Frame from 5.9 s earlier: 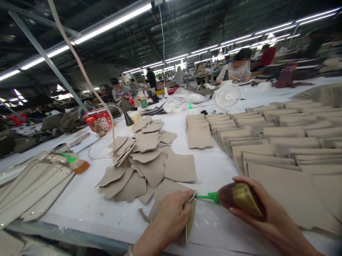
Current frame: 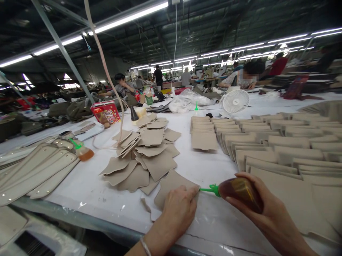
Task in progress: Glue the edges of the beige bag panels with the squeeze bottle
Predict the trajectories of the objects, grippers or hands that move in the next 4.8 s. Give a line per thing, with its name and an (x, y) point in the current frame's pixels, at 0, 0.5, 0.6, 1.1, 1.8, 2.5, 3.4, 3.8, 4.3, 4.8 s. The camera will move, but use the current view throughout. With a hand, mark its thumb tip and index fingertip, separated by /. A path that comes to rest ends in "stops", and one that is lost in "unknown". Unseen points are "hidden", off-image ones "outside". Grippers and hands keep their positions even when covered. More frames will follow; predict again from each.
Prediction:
glue squeeze bottle with green nozzle: (239, 192) (248, 197) (252, 197) (246, 195) (242, 201) (239, 220) (242, 219) (243, 203) (245, 212) (246, 210)
right hand: (231, 194)/(237, 177) (238, 199)/(245, 180) (242, 199)/(250, 180) (236, 199)/(242, 178) (233, 202)/(236, 182) (232, 218)/(232, 192) (236, 225)/(237, 198) (236, 210)/(240, 188) (237, 213)/(239, 190) (239, 213)/(242, 190)

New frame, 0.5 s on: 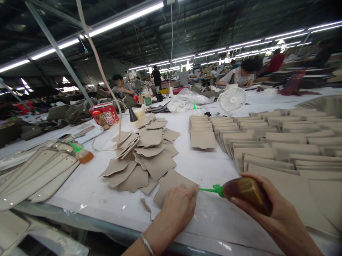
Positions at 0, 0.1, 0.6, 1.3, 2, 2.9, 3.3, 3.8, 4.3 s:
glue squeeze bottle with green nozzle: (245, 193) (248, 193) (242, 192) (239, 197) (236, 216) (239, 215) (240, 200) (242, 208) (243, 206)
right hand: (234, 196)/(242, 177) (238, 195)/(246, 176) (233, 196)/(239, 175) (230, 199)/(233, 179) (230, 215)/(230, 189) (233, 221)/(234, 195) (233, 206)/(237, 185) (234, 210)/(237, 187) (236, 210)/(239, 187)

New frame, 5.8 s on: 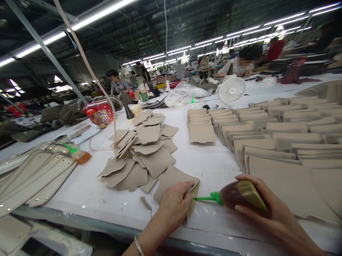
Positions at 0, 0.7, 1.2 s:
glue squeeze bottle with green nozzle: (243, 197) (241, 218) (242, 213)
right hand: (236, 199)/(239, 179) (235, 217)/(235, 192) (235, 218)/(237, 195)

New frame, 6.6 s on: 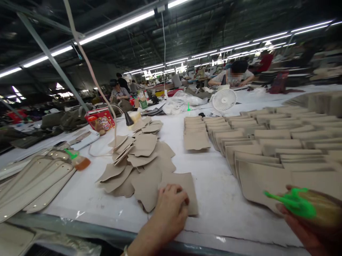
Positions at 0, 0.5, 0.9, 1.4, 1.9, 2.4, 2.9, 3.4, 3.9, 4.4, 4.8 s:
glue squeeze bottle with green nozzle: hidden (290, 204) (265, 197) (240, 190) (238, 186) (241, 194) (240, 197) (239, 217) (242, 213) (241, 221) (240, 217)
beige bag panel: (178, 192) (173, 188) (173, 186) (178, 188) stops
left hand: (186, 207)/(190, 201) (190, 201)/(187, 187) (184, 190)/(189, 188) (191, 192)/(197, 193) (191, 194)/(197, 192) (192, 194)/(198, 192) (191, 193)/(199, 189) (192, 193)/(199, 188) stops

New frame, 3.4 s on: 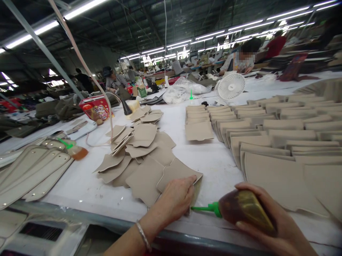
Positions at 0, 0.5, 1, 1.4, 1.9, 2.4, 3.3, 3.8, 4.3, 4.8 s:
glue squeeze bottle with green nozzle: (244, 210) (247, 207) (247, 215) (246, 211) (253, 204) (248, 202) (251, 194) (253, 194) stops
right hand: (237, 209)/(239, 184) (238, 215)/(242, 190) (239, 219)/(242, 191) (237, 217)/(240, 191) (243, 210)/(248, 186) (239, 209)/(244, 184) (243, 195)/(251, 178) stops

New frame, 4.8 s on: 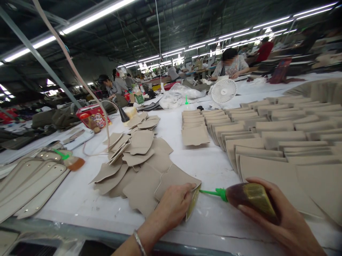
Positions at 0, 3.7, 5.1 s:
glue squeeze bottle with green nozzle: (250, 200) hidden (310, 197)
beige bag panel: (176, 186) (206, 146) (205, 149)
left hand: (191, 191)/(200, 187) (196, 144)/(181, 135) unknown

